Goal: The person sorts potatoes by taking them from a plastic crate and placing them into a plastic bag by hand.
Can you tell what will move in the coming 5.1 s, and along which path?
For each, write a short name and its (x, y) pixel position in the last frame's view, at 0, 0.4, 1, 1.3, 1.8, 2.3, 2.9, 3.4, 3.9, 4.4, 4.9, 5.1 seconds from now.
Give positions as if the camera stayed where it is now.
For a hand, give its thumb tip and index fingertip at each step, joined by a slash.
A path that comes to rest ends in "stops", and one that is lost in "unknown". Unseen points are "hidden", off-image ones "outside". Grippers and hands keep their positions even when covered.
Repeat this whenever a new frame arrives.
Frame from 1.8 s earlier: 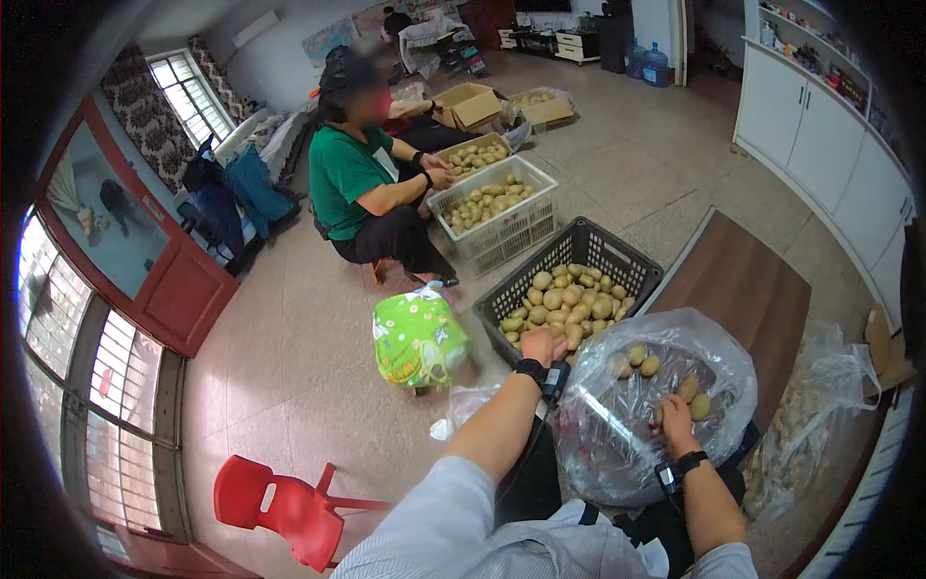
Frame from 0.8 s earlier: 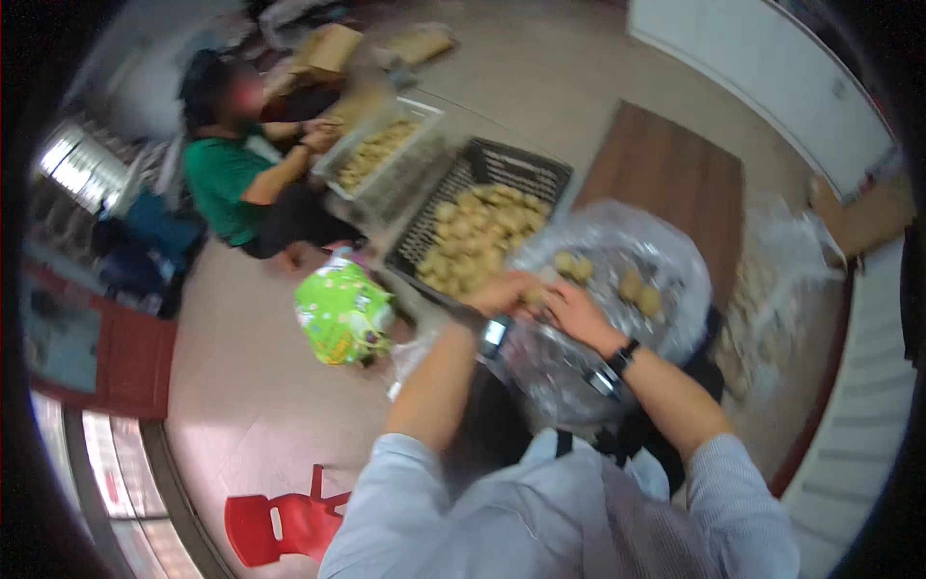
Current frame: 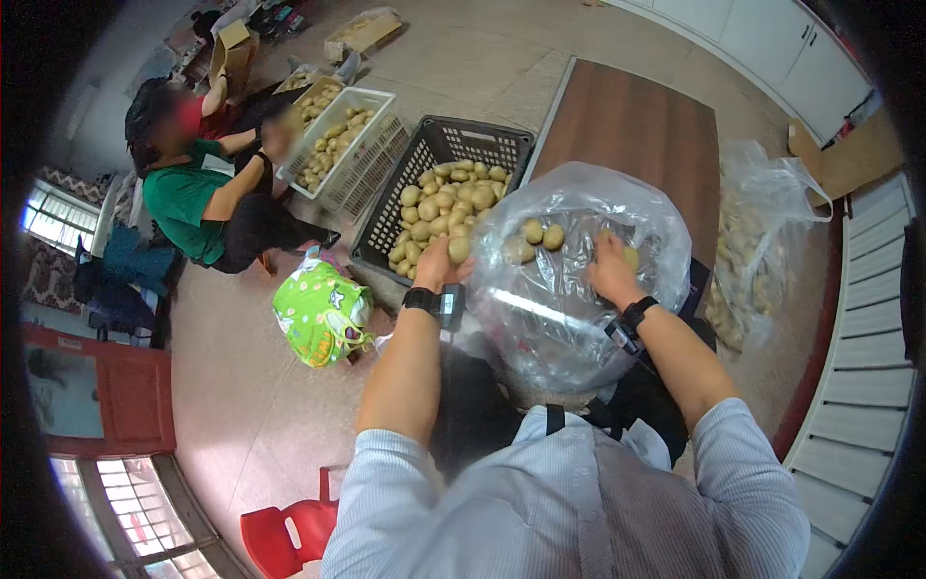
yellow potato: (459, 249) (441, 249) (436, 249) (430, 251) hidden hidden hidden hidden hidden hidden hidden hidden
yellow potato: (606, 237) (604, 244) (593, 265) (588, 272) (578, 285) (535, 273) (510, 269) (459, 235) (435, 238) (428, 241) stops
yellow potato: (629, 256) (629, 256) (629, 256) (629, 256) (629, 256) (629, 256) (629, 256) (620, 258) (610, 259) (599, 260) (581, 276) (577, 280)
left hand: (447, 234)/(458, 239) (430, 240)/(437, 239) (426, 249)/(429, 247) (439, 254)/(428, 257) (441, 242)/(444, 248) (484, 241)/(489, 245) (507, 250)/(515, 256) (443, 230)/(454, 227) (423, 239)/(430, 233) (419, 244)/(425, 239) stops
right hand: (597, 264)/(600, 235) (598, 269)/(597, 242) (597, 283)/(596, 262) (596, 287)/(594, 267) (578, 289)/(585, 275) (536, 282)/(536, 281) (518, 266)/(517, 254) (610, 263)/(615, 239) (615, 277)/(615, 256) (597, 266)/(598, 248) (574, 281)/(572, 268) (567, 287)/(566, 276)

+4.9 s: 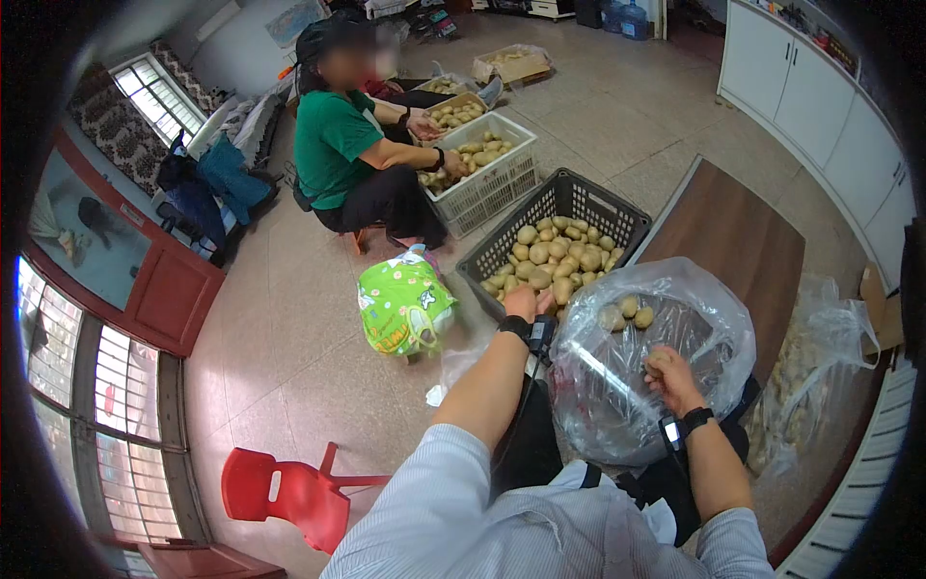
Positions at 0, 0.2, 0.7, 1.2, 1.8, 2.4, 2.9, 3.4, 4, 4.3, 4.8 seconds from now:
yellow potato: (657, 359) (652, 362) (627, 350) (594, 337) (557, 292) hidden hidden hidden hidden hidden hidden
yellow potato: (612, 317) (612, 317) (612, 317) (612, 317) (612, 317) hidden hidden hidden hidden (629, 333) (605, 326)
yellow potato: (629, 307) (629, 307) (629, 307) (629, 307) (629, 307) (626, 318) (623, 328) (632, 337) (652, 339) (664, 341) (664, 341)
yellow potato: (644, 317) (644, 317) (644, 317) (644, 317) (644, 317) hidden hidden hidden (675, 352) (671, 359) (671, 359)
left hand: (531, 281)/(534, 280) (535, 281)/(538, 281) (585, 293)/(585, 298) (607, 312)/(607, 323) (552, 277)/(558, 281) (608, 311)/(608, 319) (606, 315)/(603, 324) (604, 317)/(598, 323) (602, 316)/(598, 322) (605, 309)/(602, 320) (605, 307)/(608, 324)
right hand: (653, 361)/(653, 349) (646, 364)/(646, 354) (633, 346)/(625, 350) (605, 332)/(599, 329) (630, 348)/(636, 335) (617, 326)/(621, 309) (620, 334)/(633, 318) (632, 343)/(638, 323) (638, 362)/(643, 344) (625, 346)/(635, 327) (611, 339)/(616, 315)

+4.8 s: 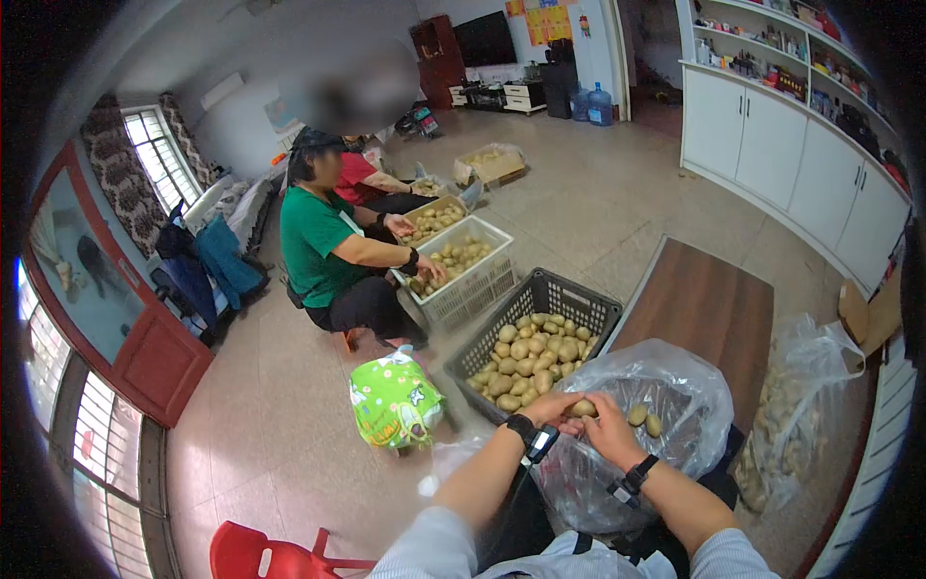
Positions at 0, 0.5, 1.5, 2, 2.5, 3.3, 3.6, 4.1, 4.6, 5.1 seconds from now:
yellow potato: (583, 408) (558, 384) (527, 379) (518, 378) hidden hidden hidden hidden hidden hidden
yellow potato: (637, 414) (635, 415) (631, 416) (624, 431) (616, 437) (578, 411) (572, 411) (532, 386) (523, 383) (521, 374)
yellow potato: (653, 426) (653, 426) (653, 426) (653, 426) (653, 426) (653, 426) (653, 426) (640, 430) (638, 436) (634, 443)
left hand: (582, 392)/(586, 407) (555, 375)/(562, 379) (526, 377)/(523, 378) (529, 385)/(510, 385) (514, 372)/(518, 377) (576, 394)/(579, 405) (578, 399)/(581, 407) (524, 373)/(531, 378) (514, 375)/(519, 375) (509, 376)/(514, 374)
right hand: (588, 419)/(591, 397) (613, 425)/(619, 401) (634, 428)/(630, 420) (627, 439)/(623, 424) (608, 444)/(613, 434) (579, 417)/(579, 411) (584, 420)/(582, 414) (638, 438)/(639, 421) (642, 447)/(641, 430) (631, 450)/(634, 432)

